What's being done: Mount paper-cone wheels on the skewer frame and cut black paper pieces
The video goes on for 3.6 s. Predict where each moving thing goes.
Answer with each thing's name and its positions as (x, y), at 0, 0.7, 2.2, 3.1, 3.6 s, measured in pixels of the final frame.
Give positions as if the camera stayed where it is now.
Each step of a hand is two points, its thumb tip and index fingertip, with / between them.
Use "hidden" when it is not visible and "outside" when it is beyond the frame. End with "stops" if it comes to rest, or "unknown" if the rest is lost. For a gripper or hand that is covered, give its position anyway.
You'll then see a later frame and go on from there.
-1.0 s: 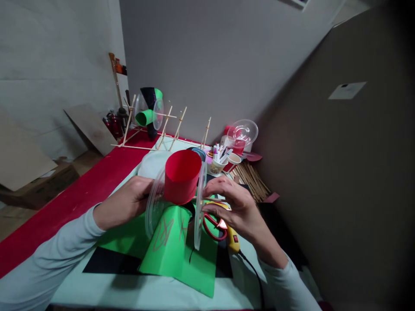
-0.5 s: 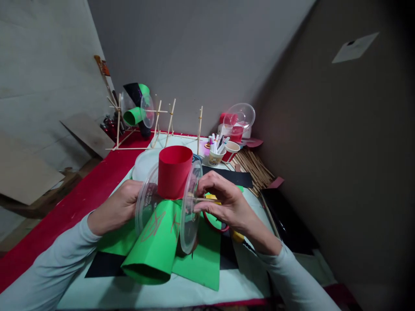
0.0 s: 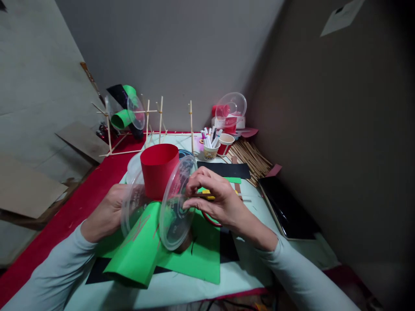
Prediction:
paper-cone wheel with green, red and brown cones: (157, 203) (158, 200) (165, 171) (168, 176) (164, 154)
left hand: (151, 198)/(162, 202) (149, 192)/(150, 203) (133, 172)/(140, 169) (137, 173)/(140, 181) (132, 148)/(139, 149)
right hand: (182, 208)/(190, 201) (187, 199)/(191, 189) (214, 167)/(211, 185) (216, 163)/(212, 191) (203, 149)/(202, 173)

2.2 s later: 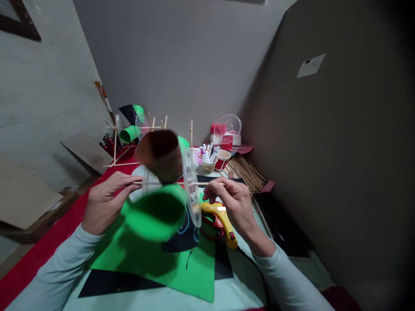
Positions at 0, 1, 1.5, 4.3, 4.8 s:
paper-cone wheel with green, red and brown cones: (167, 184) (170, 188) (167, 168) hidden hidden
paper-cone wheel with green, black and red cones: (133, 125) (133, 125) (133, 125) (134, 128) (134, 108)
left hand: (138, 184)/(144, 181) (142, 185)/(143, 192) (140, 162)/(145, 163) unknown
right hand: (210, 181)/(207, 198) (212, 178)/(208, 204) (201, 166)/(199, 187) (154, 133)/(156, 131) (152, 116)/(155, 114)

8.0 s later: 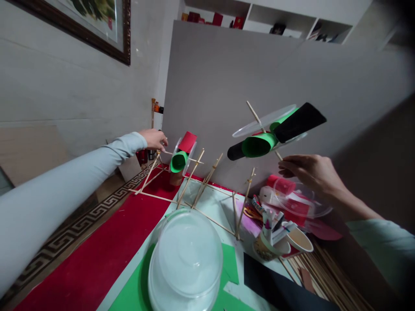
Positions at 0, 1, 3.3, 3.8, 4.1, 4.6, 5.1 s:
paper-cone wheel with green, black and red cones: (269, 136) (303, 179) hidden hidden hidden hidden hidden
left hand: (164, 150)/(168, 146) (149, 195)/(164, 193) unknown
right hand: (282, 164)/(279, 165) (350, 223)/(332, 223) unknown

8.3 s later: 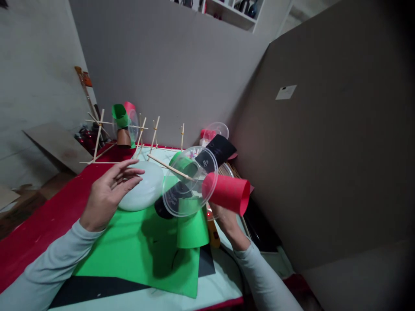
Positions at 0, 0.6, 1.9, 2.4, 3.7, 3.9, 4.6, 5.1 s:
paper-cone wheel with green, black and red cones: (196, 183) (178, 186) (172, 120) (173, 120) (175, 124) (174, 128) (175, 133) (174, 130)
left hand: (141, 176)/(139, 162) (142, 183)/(144, 174) (140, 108)/(137, 120) (142, 107)/(142, 119) (153, 141)/(152, 146) (152, 142)/(152, 146) (153, 148)/(155, 151) (153, 150)/(155, 153)
right hand: (202, 191)/(200, 189) (194, 186)/(197, 196) (194, 117)/(195, 126) (190, 121)/(191, 127) (184, 126)/(185, 125) (183, 131)/(183, 129) (183, 138)/(183, 137) (183, 134)/(184, 132)

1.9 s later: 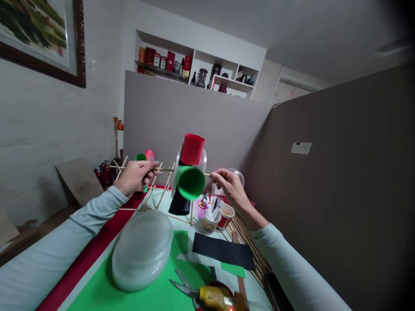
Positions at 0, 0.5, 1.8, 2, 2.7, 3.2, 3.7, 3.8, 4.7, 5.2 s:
left hand: (161, 164)/(156, 174) (163, 160)/(160, 171) (167, 191)/(165, 195) (166, 192)/(165, 195) (166, 198)/(167, 200) (166, 200)/(167, 202) (168, 202)/(168, 205) (171, 203)/(171, 206) (185, 221)/(185, 219) (178, 235)/(183, 229)
right hand: (211, 173)/(211, 180) (206, 174)/(207, 179) (197, 171)/(198, 170) (196, 176)/(197, 174) (195, 183)/(196, 181) (196, 179)/(197, 176) (196, 179)/(197, 177) (197, 177)/(197, 175) (195, 184)/(196, 181) (195, 180)/(195, 177)

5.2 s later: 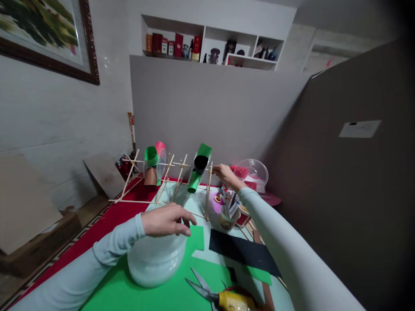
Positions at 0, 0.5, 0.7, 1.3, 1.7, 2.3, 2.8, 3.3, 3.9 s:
paper-cone wheel with green, black and red cones: (200, 167) (219, 140) (218, 208) outside (193, 283) (190, 265) (195, 239) stops
wooden skewer frame: (169, 186) (169, 186) (169, 186) (169, 186) (169, 186) (169, 186) (169, 186) (175, 178) (177, 179)
left hand: (193, 234)/(198, 227) (152, 200)/(157, 201) (132, 197)/(137, 197) (173, 199)/(175, 196) (208, 175)/(206, 175) (215, 174)/(213, 173) (217, 180)/(216, 176) (213, 175)/(216, 177) (217, 175)/(218, 178)
right hand: (209, 172)/(209, 169) (232, 153)/(229, 159) (242, 206)/(244, 217) (252, 308)/outside (244, 291)/(247, 306) (239, 284)/(224, 281) (239, 215)/(229, 210) (214, 177)/(216, 174) (209, 181)/(211, 180)

